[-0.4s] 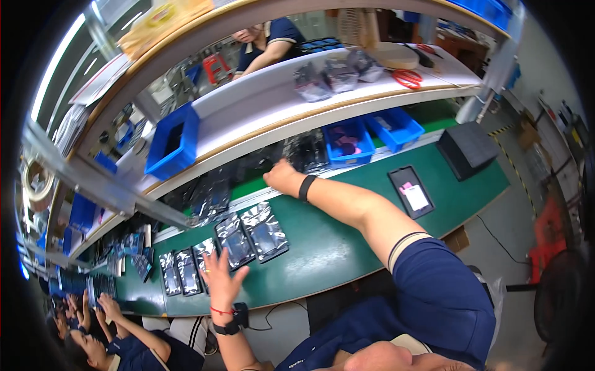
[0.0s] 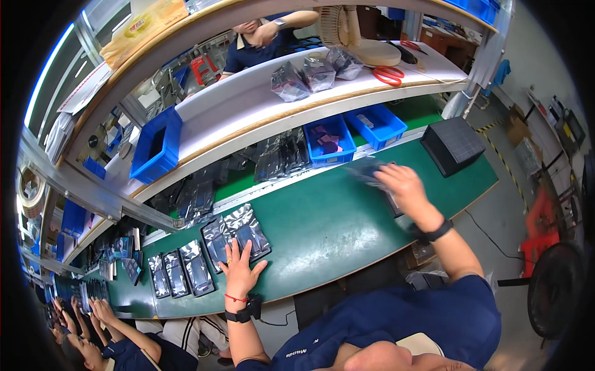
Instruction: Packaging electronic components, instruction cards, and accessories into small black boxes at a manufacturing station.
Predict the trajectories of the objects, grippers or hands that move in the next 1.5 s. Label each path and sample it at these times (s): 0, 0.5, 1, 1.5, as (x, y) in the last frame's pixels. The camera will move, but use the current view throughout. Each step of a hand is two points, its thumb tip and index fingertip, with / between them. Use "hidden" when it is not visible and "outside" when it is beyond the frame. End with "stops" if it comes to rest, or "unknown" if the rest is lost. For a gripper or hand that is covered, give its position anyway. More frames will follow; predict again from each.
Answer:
black box tray with instruction card: (396, 204) (346, 229) hidden hidden
component in silver antistatic bag: (370, 173) (340, 205) (238, 240) (233, 244)
black box with bagged component: (247, 233) (247, 241) (215, 248) (209, 253)
black box with bagged component: (219, 244) (220, 250) (195, 256) (190, 264)
black box with bagged component: (196, 268) (196, 263) (176, 265) (174, 278)
black box with bagged component: (176, 274) (176, 274) (162, 273) (161, 287)
left hand: (266, 264)/(248, 244) (222, 277)/(192, 267) (186, 280)/(164, 272) (243, 283)/(226, 278)
right hand: (388, 187)/(377, 176) (349, 243)/(345, 213) (253, 278)/(248, 255) (394, 228)/(402, 215)

